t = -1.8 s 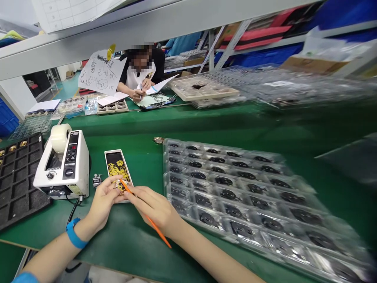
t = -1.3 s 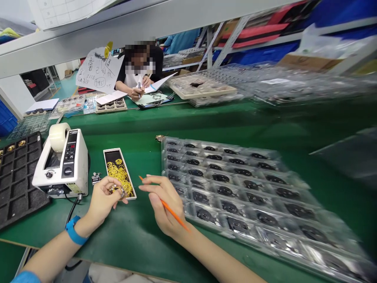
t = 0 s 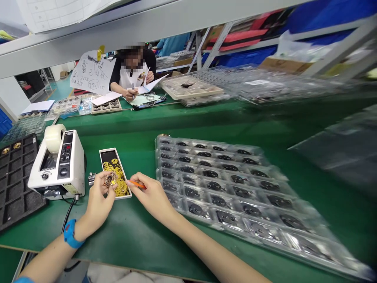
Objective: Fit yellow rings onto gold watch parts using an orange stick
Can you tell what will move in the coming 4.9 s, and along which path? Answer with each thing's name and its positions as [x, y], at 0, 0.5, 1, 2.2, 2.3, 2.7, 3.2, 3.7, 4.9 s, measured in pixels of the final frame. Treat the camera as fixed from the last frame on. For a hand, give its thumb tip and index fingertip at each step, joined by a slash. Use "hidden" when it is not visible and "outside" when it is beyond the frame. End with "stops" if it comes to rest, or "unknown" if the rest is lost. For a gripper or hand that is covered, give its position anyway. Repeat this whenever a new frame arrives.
orange stick: [137, 185] [192, 154] [148, 170] [130, 184] [132, 182] [129, 182] [136, 197] [137, 202] [144, 197]
gold watch case: [110, 182] [104, 178] [115, 183] [115, 186] [115, 186] [117, 186] [116, 187] [117, 190] [119, 194]
dark round disc: hidden hidden [134, 174] [116, 184] [117, 184] hidden hidden hidden hidden
left hand: [113, 185]/[108, 175] [111, 182]/[102, 172] [121, 187]/[114, 176] [121, 186]/[117, 181] [120, 185]/[115, 180] [119, 186]/[121, 186] [122, 187]/[113, 186] [121, 191]/[123, 184] [121, 189]/[114, 188]
right hand: [130, 181]/[132, 188] [187, 157]/[193, 158] [137, 170]/[136, 177] [122, 183]/[124, 188] [121, 183]/[124, 181] [122, 182]/[124, 186] [124, 186]/[120, 185] [124, 189]/[121, 187] [124, 187]/[124, 188]

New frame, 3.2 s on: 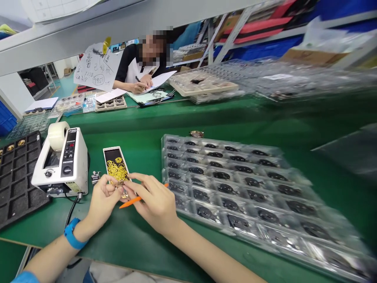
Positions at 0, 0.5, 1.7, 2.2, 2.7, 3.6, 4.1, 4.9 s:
orange stick: [141, 197] [142, 202] [150, 198] [139, 199] [142, 199] [146, 197] [140, 199] [137, 200]
gold watch case: [121, 186] [121, 189] [122, 193] [118, 193] [123, 191] [122, 193] [121, 201] [123, 206]
piece of clear tape: hidden hidden hidden hidden hidden [59, 196] [73, 181] [124, 206]
left hand: [127, 187]/[117, 185] [125, 191]/[127, 184] [125, 189]/[118, 188] [130, 192]/[123, 193] [120, 192]/[125, 183] [54, 199]/[65, 198] [74, 188]/[74, 196] [120, 201]/[116, 210]
right hand: [129, 186]/[125, 185] [129, 188]/[126, 187] [129, 187]/[129, 188] [128, 189]/[133, 200] [126, 189]/[130, 197] [130, 190]/[135, 197] [130, 197]/[131, 204] [131, 204]/[134, 208]

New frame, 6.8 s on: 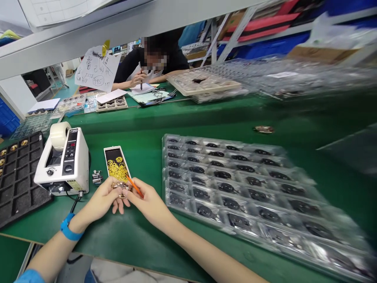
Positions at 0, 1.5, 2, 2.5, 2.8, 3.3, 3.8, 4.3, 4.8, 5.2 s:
orange stick: [135, 187] [163, 134] [153, 155] [164, 178] [168, 186] [157, 189] [155, 206] [158, 199] [169, 198] [172, 212]
gold watch case: [122, 187] [147, 140] [159, 136] stops
gold watch case: outside outside [0, 186] [26, 174] [122, 179] [119, 178] [120, 178] [127, 180] [123, 186] [121, 189]
yellow ring: hidden hidden hidden hidden [120, 175] [120, 179] [120, 180] [126, 183] [122, 185] [119, 187]
left hand: [125, 186]/[122, 189] [28, 199]/[32, 195] unknown
right hand: [122, 189]/[125, 192] [150, 135]/[155, 136] [150, 157]/[150, 158] [159, 172]/[147, 179] [153, 181]/[142, 181] [142, 187]/[133, 187] [142, 201]/[130, 203] [142, 191]/[134, 189] [153, 188]/[140, 186] [151, 192]/[141, 191]

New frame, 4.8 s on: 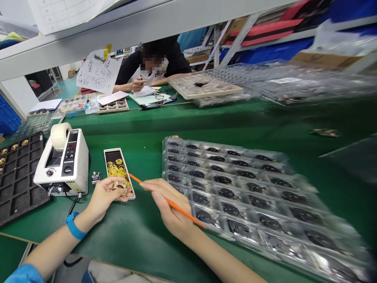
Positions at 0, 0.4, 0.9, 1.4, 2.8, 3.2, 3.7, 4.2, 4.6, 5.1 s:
orange stick: [167, 201] [170, 216] [135, 192] [139, 186] hidden [144, 177] [142, 183] [136, 185] [133, 187] [131, 184]
gold watch case: [121, 189] [119, 191] [119, 191] [108, 179] [111, 184] [117, 188] [122, 186] stops
left hand: [129, 190]/[125, 181] [127, 190]/[123, 188] [124, 197]/[128, 181] [113, 182]/[111, 169] [121, 189]/[119, 173] [122, 189]/[125, 173] [125, 191]/[128, 176] [125, 189]/[127, 178] [124, 186]/[125, 179] [123, 186]/[125, 184]
right hand: [151, 191]/[138, 189] [150, 195]/[140, 194] [129, 187]/[125, 188] [128, 189]/[134, 197] unknown

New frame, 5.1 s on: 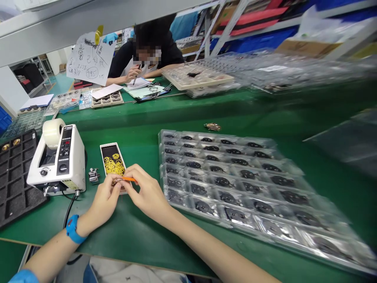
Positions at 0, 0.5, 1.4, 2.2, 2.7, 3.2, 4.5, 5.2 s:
orange stick: [129, 179] [142, 191] [140, 193] [146, 191] [139, 204] [139, 186] [136, 194] [135, 195]
gold watch case: [118, 182] [114, 182] [117, 185] [116, 186] [114, 192] [117, 185] [120, 198] [120, 201]
piece of clear tape: hidden hidden hidden hidden hidden hidden [119, 211] [123, 202]
left hand: [121, 182]/[123, 180] [124, 183]/[117, 182] [124, 187]/[125, 177] [120, 182]/[114, 182] [121, 197]/[118, 194] [122, 185]/[122, 188] [108, 200]/[104, 209] [116, 197]/[113, 205]
right hand: [124, 179]/[124, 181] [127, 183]/[122, 181] [127, 185]/[122, 185] [129, 179]/[128, 180] [124, 193]/[132, 202] [123, 178]/[133, 195] [129, 191]/[130, 197] [127, 194]/[130, 200]

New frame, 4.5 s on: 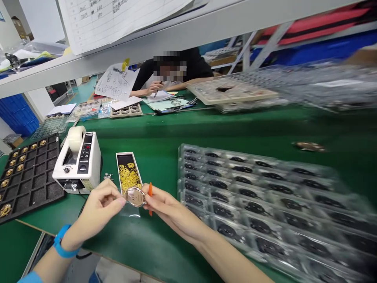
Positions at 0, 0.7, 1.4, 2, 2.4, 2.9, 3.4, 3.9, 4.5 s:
orange stick: [150, 199] [149, 200] [152, 207] [162, 143] [170, 185] [187, 192] [169, 200] [171, 206] [165, 208]
gold watch case: [135, 197] [135, 199] [139, 207] [156, 169] [168, 142] stops
gold watch case: [5, 210] [5, 210] [5, 210] [5, 214] [46, 193] [134, 177] [131, 177] [136, 181] [134, 183]
piece of clear tape: [133, 210] [137, 204] [144, 208] hidden hidden hidden hidden hidden hidden
left hand: [123, 198]/[118, 207] [131, 199]/[127, 207] [122, 211]/[125, 195] [8, 213]/[6, 214] [62, 196]/[61, 197] [135, 172]/[133, 170] [132, 177]/[133, 171] [137, 181]/[136, 173] [140, 185]/[138, 177]
right hand: [144, 194]/[144, 202] [142, 196]/[144, 204] [147, 194]/[134, 196] [150, 146]/[152, 146] [154, 175]/[148, 181] [166, 182]/[159, 187] [152, 193]/[147, 195] [153, 196]/[147, 193] [154, 196]/[142, 191]

